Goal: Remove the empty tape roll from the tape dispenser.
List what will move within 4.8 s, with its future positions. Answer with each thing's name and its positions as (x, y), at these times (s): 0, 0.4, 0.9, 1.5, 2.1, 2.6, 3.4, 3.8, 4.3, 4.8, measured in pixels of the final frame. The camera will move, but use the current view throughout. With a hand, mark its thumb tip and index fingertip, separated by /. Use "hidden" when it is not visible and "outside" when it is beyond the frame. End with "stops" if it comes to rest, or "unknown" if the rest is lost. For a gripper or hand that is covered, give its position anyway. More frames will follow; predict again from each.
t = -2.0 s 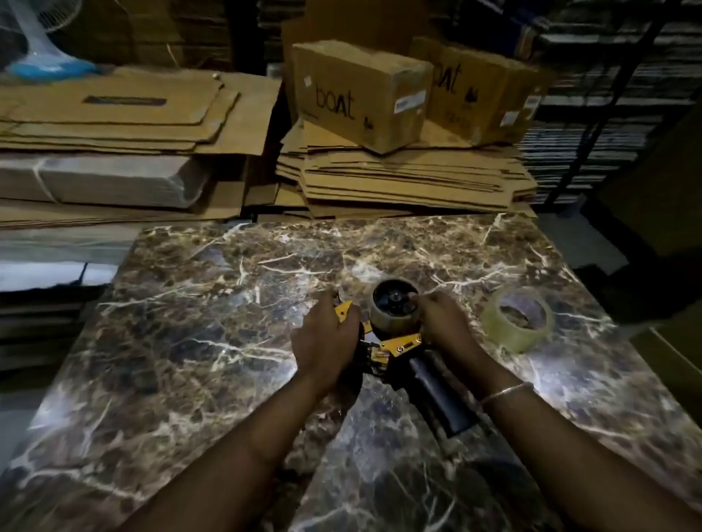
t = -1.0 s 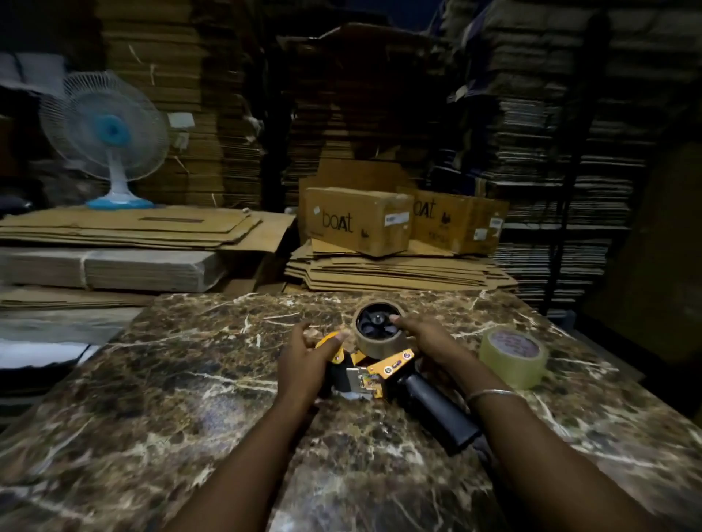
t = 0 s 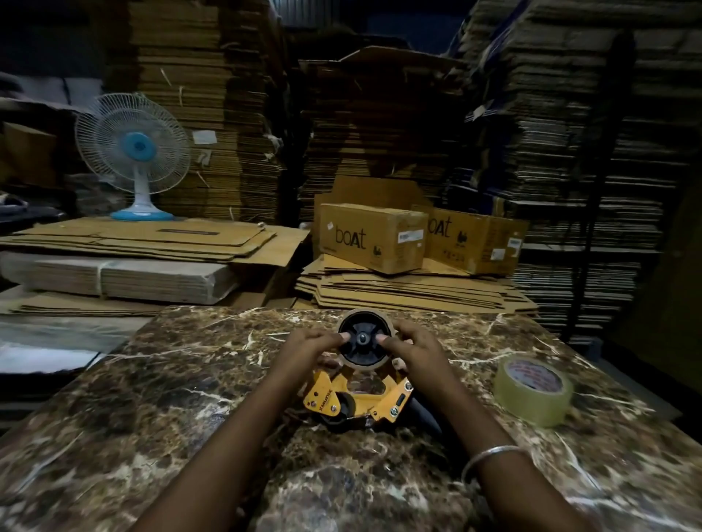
yellow and black tape dispenser: (371, 399) (363, 411) (360, 420) (359, 423) (358, 420) (357, 421) (357, 422) (356, 419) stops
empty cardboard tape core: (365, 340) (355, 351) (353, 364) (351, 367) (349, 365) (349, 363) (347, 363) (349, 360) (349, 358) (350, 355)
left hand: (346, 337)/(345, 345) (347, 346)/(332, 354) (343, 356)/(323, 362) (343, 356)/(324, 365) (349, 361)/(324, 362) (343, 360)/(326, 362) (339, 361)/(331, 363) (340, 359)/(330, 361) (342, 364)/(326, 357) (292, 315)/(330, 352)
right hand: (378, 335)/(376, 325) (363, 347)/(364, 349) (357, 356)/(380, 369) (355, 356)/(376, 371) (352, 356)/(372, 369) (352, 356)/(369, 367) (352, 356)/(372, 363) (353, 354)/(369, 360) (354, 361)/(371, 357) (360, 334)/(362, 336)

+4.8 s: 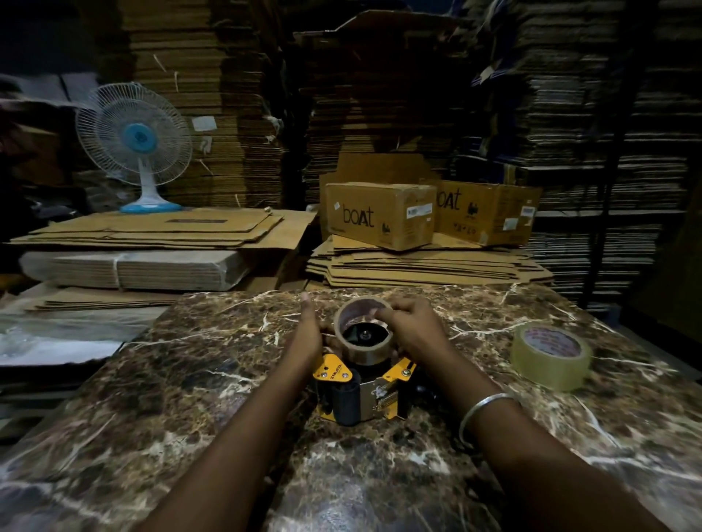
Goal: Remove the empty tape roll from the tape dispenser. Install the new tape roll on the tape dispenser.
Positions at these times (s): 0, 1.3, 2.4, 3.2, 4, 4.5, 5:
yellow and black tape dispenser: (373, 389) (397, 385) (380, 399) (364, 386) (382, 386) (362, 385) (362, 385)
empty cardboard tape core: (364, 330) (435, 330) (439, 331) stops
full roll of clear yellowish tape: (551, 356) (551, 356) (551, 356) (551, 356) (551, 356) (538, 343) (521, 327)
left hand: (305, 294)/(345, 329) (405, 413)/(433, 377) (427, 384)/(347, 343) (397, 405)/(356, 381) (409, 354)/(396, 325) (482, 359)/(477, 351) (484, 365)/(486, 356)
right hand: (373, 309)/(375, 312) (428, 342)/(453, 305) (432, 336)/(444, 327) (431, 336)/(444, 326) (457, 316)/(465, 311) (527, 343)/(537, 340) (512, 337)/(533, 330)

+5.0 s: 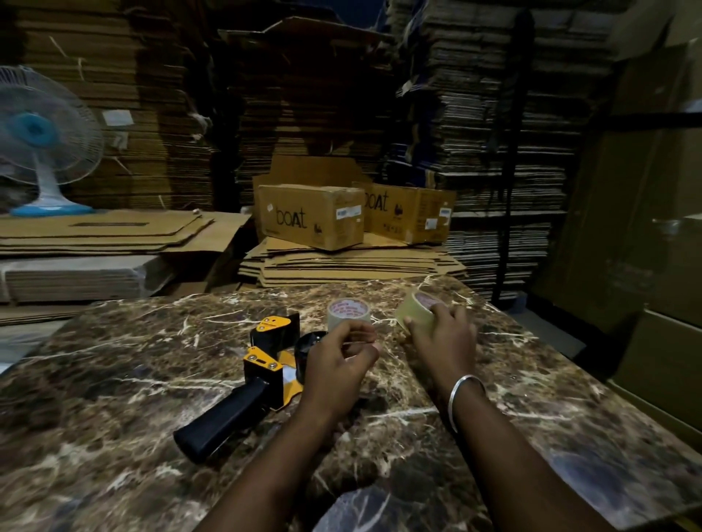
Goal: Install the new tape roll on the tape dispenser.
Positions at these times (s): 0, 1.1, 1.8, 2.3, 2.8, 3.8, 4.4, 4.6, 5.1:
yellow and black tape dispenser: (270, 371) (271, 372) (295, 387) (300, 384) stops
full roll of clear yellowish tape: (421, 312) (371, 306) (361, 313) (354, 310) (342, 320) (350, 321) (327, 334) stops
left hand: (377, 343)/(376, 334) (280, 349)/(284, 324) (302, 352)/(273, 330) (295, 330)/(286, 278) (321, 338)/(327, 289) (281, 318)/(287, 312) (282, 320)/(293, 317) (279, 308)/(288, 311) (289, 295)/(303, 314)
right hand: (410, 320)/(428, 313) (398, 293)/(364, 308) (386, 295)/(375, 297) (379, 300)/(356, 312) (371, 299)/(340, 322) (373, 306)/(357, 315) (348, 306)/(345, 336) (349, 308)/(341, 323) (355, 313)/(339, 316)

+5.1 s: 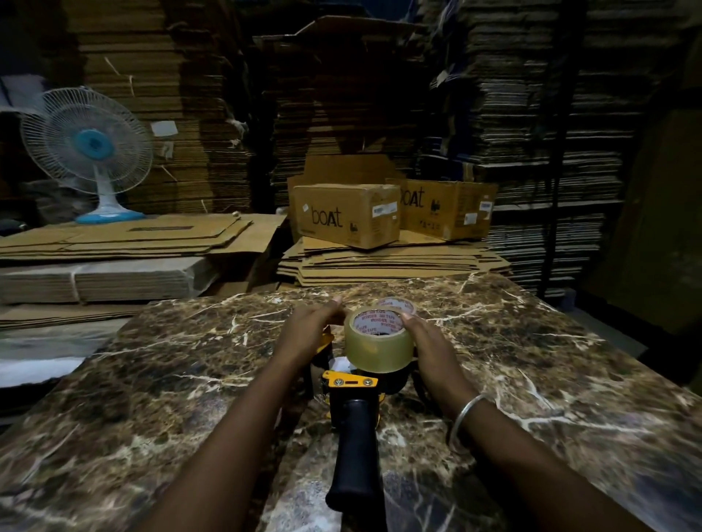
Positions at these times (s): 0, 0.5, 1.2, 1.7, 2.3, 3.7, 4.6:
full roll of clear yellowish tape: (378, 338) (382, 343) (378, 348) (376, 361) stops
left hand: (338, 295)/(351, 314) (360, 314)/(352, 327) (353, 322)/(349, 330) (350, 345)/(354, 328) (324, 316)/(331, 318) (327, 363)/(324, 338) (351, 374)/(338, 368)
right hand: (405, 313)/(388, 316) (408, 320)/(389, 327) (399, 321)/(379, 318) (399, 331)/(385, 333) (402, 335)/(392, 337) (372, 361)/(370, 325) (380, 370)/(387, 318)

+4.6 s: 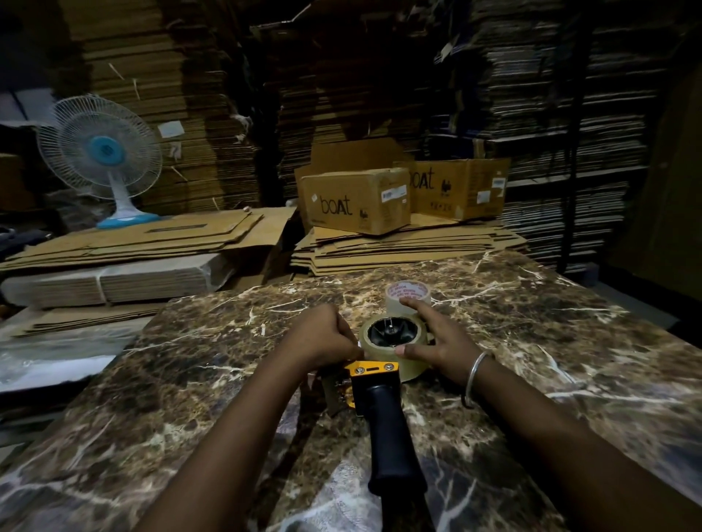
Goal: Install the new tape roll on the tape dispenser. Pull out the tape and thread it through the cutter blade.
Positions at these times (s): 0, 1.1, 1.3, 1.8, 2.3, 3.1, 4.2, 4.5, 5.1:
yellow and black tape dispenser: (374, 376) (359, 381) (356, 384) (350, 388) (351, 383) (355, 386) (333, 402) (336, 401) (338, 398)
full roll of clear yellowish tape: (395, 343) (382, 349) (379, 351) (372, 354) (361, 344) (361, 346) hidden hidden hidden
left hand: (367, 357)/(353, 352) (343, 363)/(348, 361) (340, 365)/(347, 363) (338, 377)/(341, 351) (333, 377)/(316, 309) (313, 387)/(315, 389) (280, 409)/(283, 407) (275, 408)/(281, 404) (303, 406)/(289, 403)
right hand: (396, 353)/(400, 301) (376, 349)/(371, 328) (361, 354)/(356, 333) (343, 379)/(351, 350) (341, 391)/(353, 378) (346, 388)/(362, 375) (287, 393)/(265, 382) (297, 388)/(280, 377) (296, 384)/(297, 374)

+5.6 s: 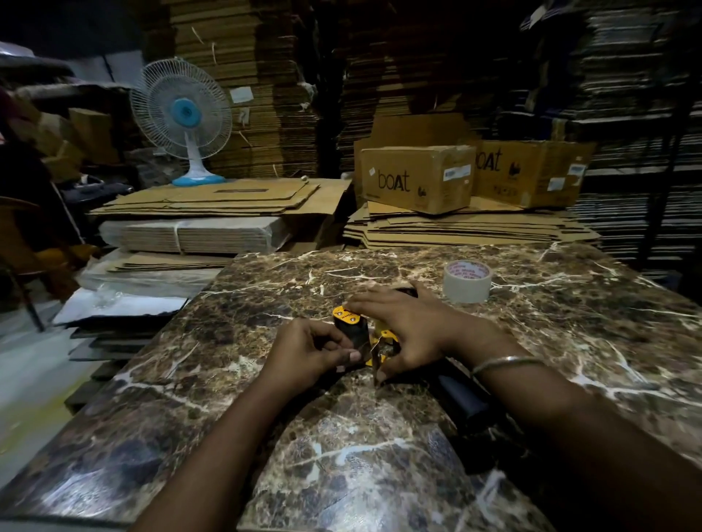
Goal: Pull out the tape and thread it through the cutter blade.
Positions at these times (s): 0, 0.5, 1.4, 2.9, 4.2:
full roll of clear yellowish tape: hidden (381, 326) (381, 322) (378, 320) (377, 310)
left hand: (359, 357)/(350, 353) (332, 365)/(326, 361) (305, 345)/(306, 341) (309, 335)/(310, 331) (315, 325)/(316, 328)
right hand: (375, 377)/(344, 301) (375, 372)/(344, 299) (373, 373)/(343, 300) (362, 371)/(335, 297) (346, 323)/(334, 295)

